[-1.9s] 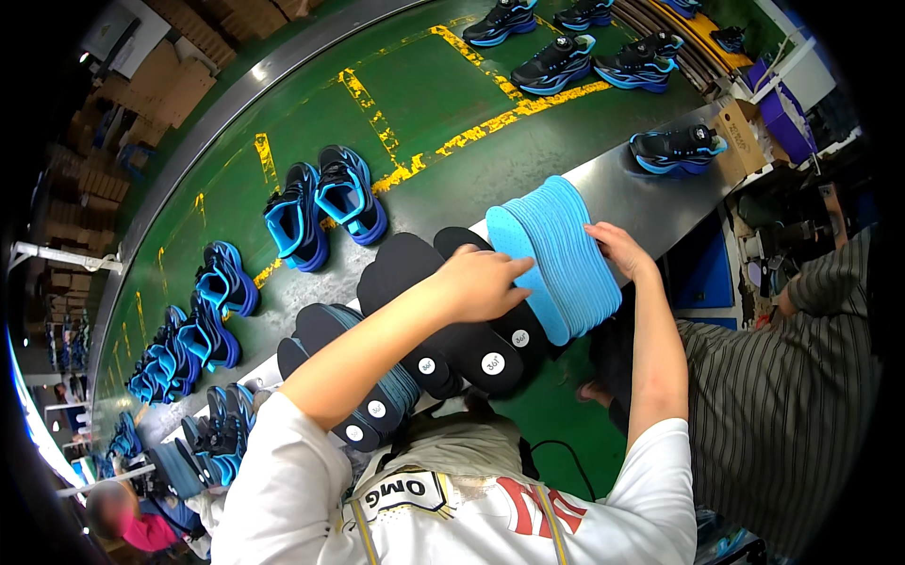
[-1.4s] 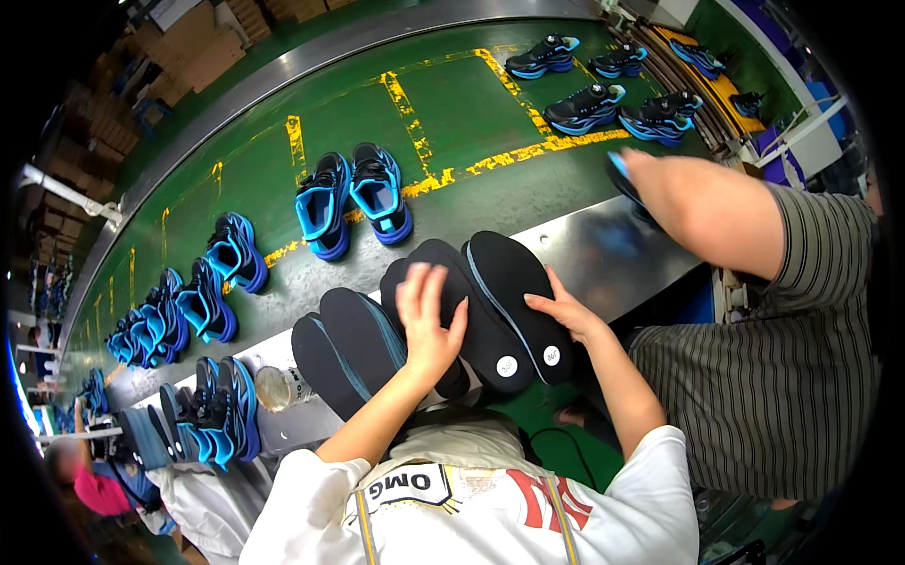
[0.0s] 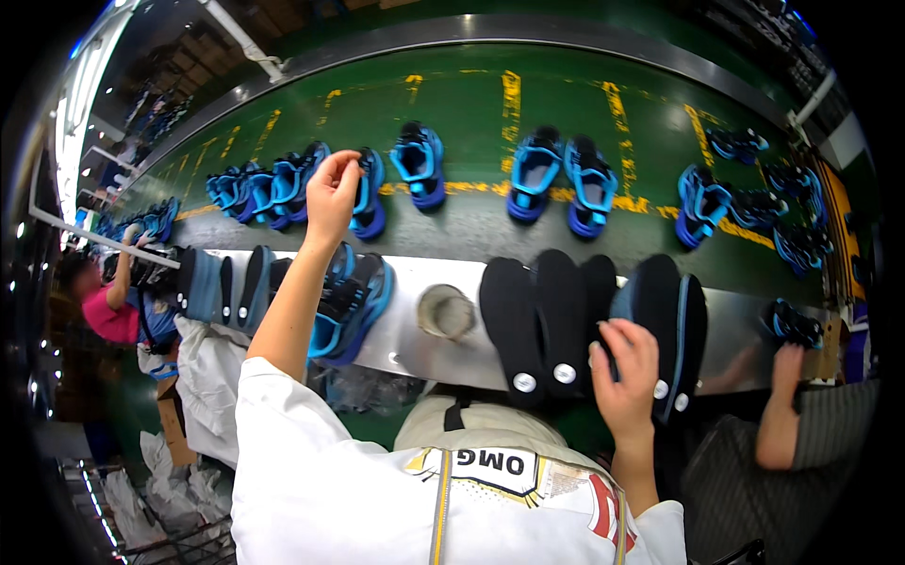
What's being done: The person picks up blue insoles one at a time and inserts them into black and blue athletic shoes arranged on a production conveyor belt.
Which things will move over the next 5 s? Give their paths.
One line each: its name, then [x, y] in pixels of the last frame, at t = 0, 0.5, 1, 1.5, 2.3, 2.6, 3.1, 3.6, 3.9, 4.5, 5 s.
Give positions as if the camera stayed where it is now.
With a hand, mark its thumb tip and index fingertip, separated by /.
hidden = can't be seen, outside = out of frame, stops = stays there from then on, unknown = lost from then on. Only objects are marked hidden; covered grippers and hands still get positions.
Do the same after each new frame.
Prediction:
black and blue athletic shoe: [419, 165] [419, 165] [452, 180] [456, 181] [460, 187] [457, 191] [458, 184] [452, 182] [450, 175] stops
blue insole with black top: hidden hidden [529, 181] [455, 182] [460, 197] [464, 201] [462, 189] [454, 179] stops
blue insole with black top: hidden hidden hidden hidden hidden hidden hidden hidden hidden [592, 208] [540, 144]
left hand: [355, 164]/[360, 157] [395, 171]/[395, 149] [444, 149]/[442, 163] [458, 158]/[453, 172] [453, 163]/[449, 175] [451, 166]/[453, 169] [463, 180]/[456, 163] [448, 183]/[444, 173] [432, 152]/[433, 148] [550, 163]/[547, 143] [547, 157]/[534, 176]
right hand: [604, 351]/[612, 330] [574, 365]/[598, 339] [566, 229]/[570, 229] [471, 212]/[477, 210] [473, 212]/[479, 214] [480, 223]/[486, 223] [471, 229]/[492, 229] [482, 241]/[484, 225] [528, 258]/[536, 232] [607, 356]/[635, 322] [560, 221]/[562, 224]

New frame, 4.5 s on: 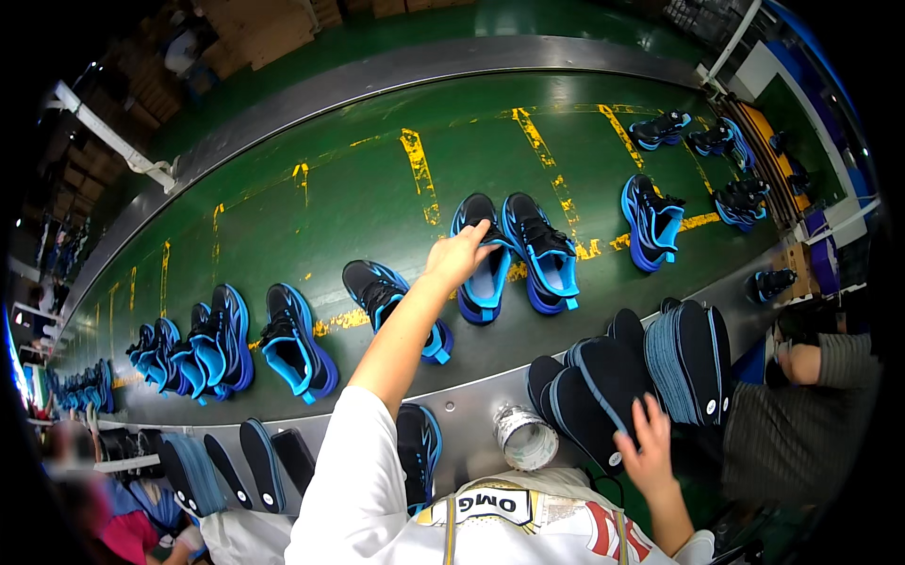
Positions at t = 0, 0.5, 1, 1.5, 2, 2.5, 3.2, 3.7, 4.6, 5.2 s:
black and blue athletic shoe: [481, 258] [489, 286] [492, 285] [487, 286] [500, 288] [488, 291] [461, 272] stops
blue insole with black top: [611, 388] [512, 292] [503, 290] [496, 287] [504, 290] [486, 287] stops
blue insole with black top: hidden hidden hidden hidden hidden hidden hidden [667, 341] [562, 267] [555, 270]
left hand: [497, 252]/[486, 225] [493, 248]/[483, 270] [494, 252]/[482, 268] [494, 256]/[483, 273] [485, 254]/[467, 247] [489, 289]/[483, 270] [394, 219]/[386, 231] [556, 250]/[545, 221] [541, 234]/[528, 231] [542, 240]/[533, 241]
right hand: [618, 438]/[635, 403] [528, 317]/[530, 317] [517, 324]/[523, 311] [505, 310]/[507, 308] [515, 319]/[519, 317] [530, 343]/[529, 329] [618, 343]/[619, 320] [674, 390]/[681, 372] [566, 290]/[568, 282] [561, 280]/[561, 277]

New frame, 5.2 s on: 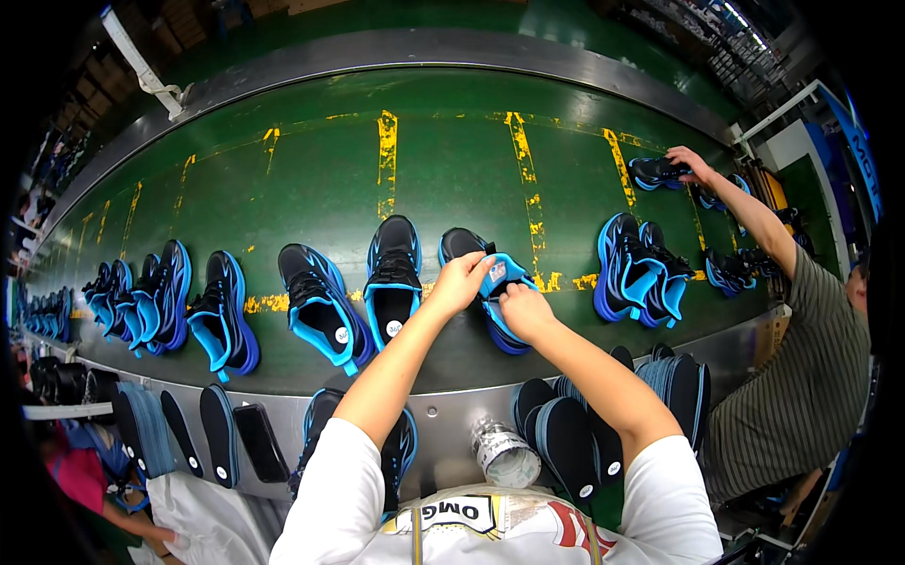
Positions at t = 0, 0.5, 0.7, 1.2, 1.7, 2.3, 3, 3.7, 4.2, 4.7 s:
black and blue athletic shoe: [624, 267] [624, 267] [624, 267] [624, 267] [624, 267] [624, 267] [625, 268] [597, 291] [579, 292] [582, 293]
blue insole with black top: hidden hidden hidden hidden hidden [627, 435] [748, 344] [694, 318] [635, 304] [620, 297]
left hand: [491, 262]/[484, 260] [487, 266]/[484, 263] [488, 264]/[481, 248] [489, 296]/[484, 278] [458, 261]/[456, 246] [566, 201]/[535, 231] [639, 278]/[640, 242] [601, 264]/[574, 266] [600, 264]/[575, 270] [605, 268]/[582, 278]
right hand: [506, 308]/[508, 304] [510, 323]/[511, 319] [509, 326]/[513, 324] [531, 355]/[536, 345] [514, 364]/[516, 345] [577, 481]/[597, 466] [698, 394]/[694, 382] [641, 333]/[640, 332] [585, 319]/[592, 310] [580, 309]/[579, 309]

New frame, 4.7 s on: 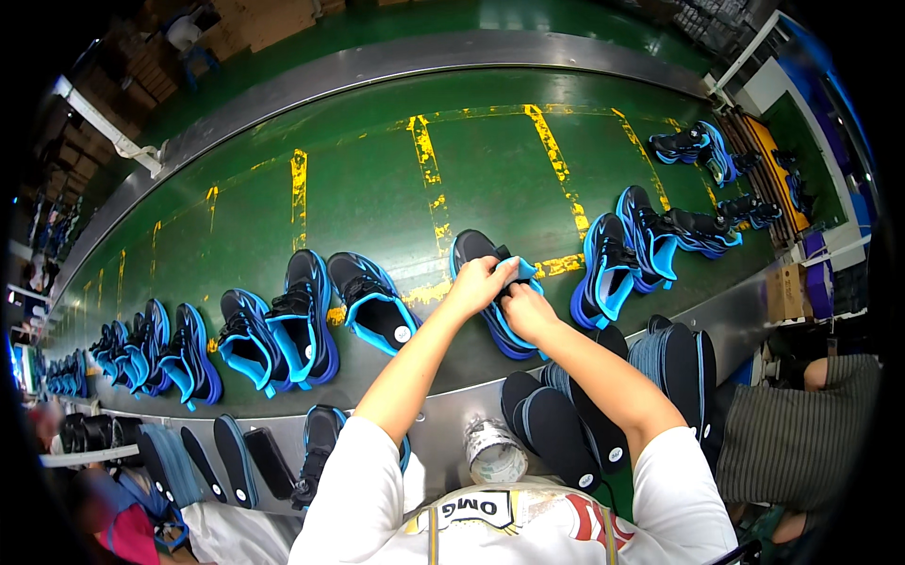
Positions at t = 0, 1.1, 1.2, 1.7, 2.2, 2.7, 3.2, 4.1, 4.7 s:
black and blue athletic shoe: [496, 292] [498, 290] [497, 292] [476, 292] [459, 276] stops
black and blue athletic shoe: [605, 271] [605, 271] [605, 271] [605, 271] [605, 271] [600, 268] [541, 286] [535, 281] [534, 281]
blue insole with black top: hidden hidden hidden hidden hidden [658, 376] [631, 326] [554, 283] [551, 285]
left hand: [515, 261]/[499, 276] [509, 283]/[509, 269] [505, 285]/[505, 273] [472, 286]/[469, 279] [498, 199]/[491, 208] [598, 246]/[596, 226] [540, 246]/[515, 261] [544, 245]/[527, 263] [541, 248]/[526, 262]
right hand: [507, 309]/[508, 309] [518, 343]/[530, 340] [530, 342]/[536, 336] [512, 363]/[511, 344] [622, 415]/[634, 384] [636, 426]/[650, 400] [614, 322]/[611, 322] [551, 301]/[551, 299] [553, 309]/[552, 304]

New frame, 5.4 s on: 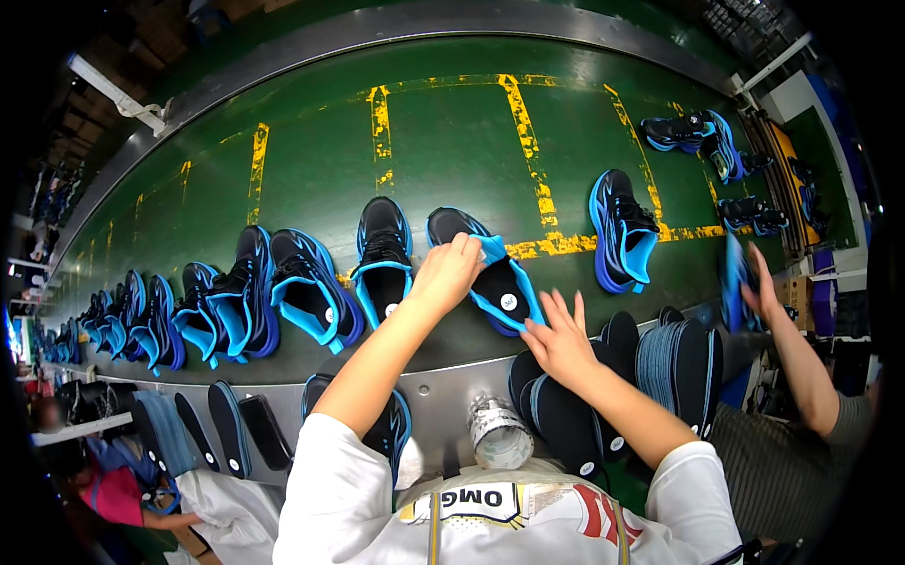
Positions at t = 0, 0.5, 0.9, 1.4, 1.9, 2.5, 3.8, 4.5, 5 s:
black and blue athletic shoe: [484, 271] [470, 267] [460, 257] stops
black and blue athletic shoe: [624, 230] [624, 230] [624, 230] [624, 230] [617, 231] [558, 268] [551, 267] [558, 267] [545, 258]
blue insole with black top: hidden hidden hidden [597, 408] [681, 377] [594, 282] [572, 270] [596, 268] [596, 268]
left hand: [481, 268]/[472, 254] [456, 250]/[442, 227] [425, 192]/[427, 189] [619, 201]/[594, 218] [627, 212]/[613, 192] [570, 227]/[542, 243] [571, 238]/[542, 246] [563, 261]/[555, 236] [545, 237]/[537, 218]
right hand: [525, 338]/[528, 320] [502, 337]/[504, 328] [539, 368]/[541, 341] [562, 457]/[582, 439] [627, 432]/[637, 409] [586, 300]/[586, 300] [559, 298]/[556, 292] [589, 332]/[592, 320] [586, 322]/[585, 306]

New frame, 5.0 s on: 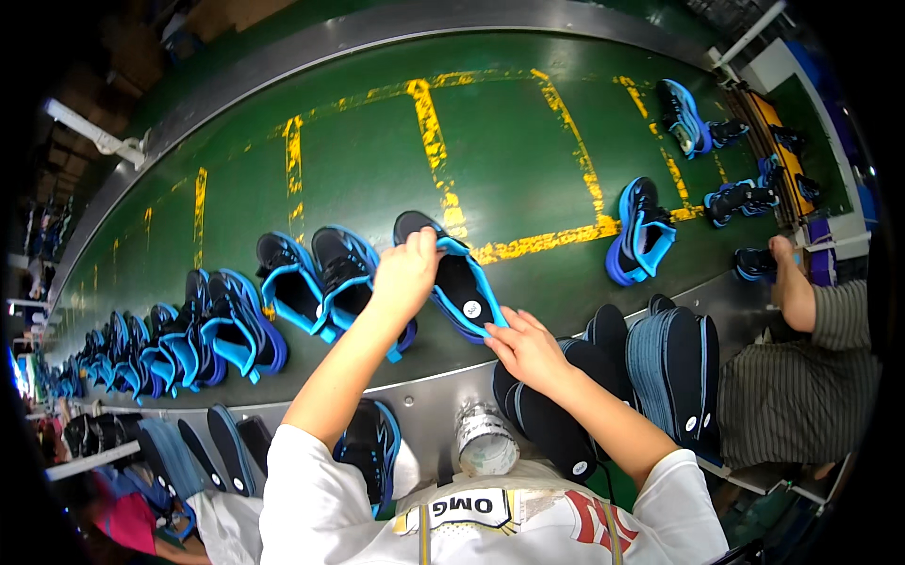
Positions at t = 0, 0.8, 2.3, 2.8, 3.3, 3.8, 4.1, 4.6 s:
black and blue athletic shoe: [641, 232] [525, 243] [525, 256] [522, 256] [536, 262] [545, 259] stops
blue insole with black top: hidden hidden [548, 292] [528, 272] [570, 302] [568, 277] stops
left hand: [441, 254]/[427, 235] [422, 231]/[409, 225] [523, 223]/[511, 217] [523, 222]/[502, 228] [528, 244]/[515, 245] [542, 236]/[521, 228] [558, 242]/[538, 229] [555, 237]/[534, 230]
right hand: [496, 342]/[495, 324] [529, 315]/[534, 289] [557, 292]/[562, 297] [516, 302]/[542, 280] [572, 298]/[576, 302] [585, 292]/[591, 289] [581, 287]/[579, 285] [565, 303]/[576, 288]

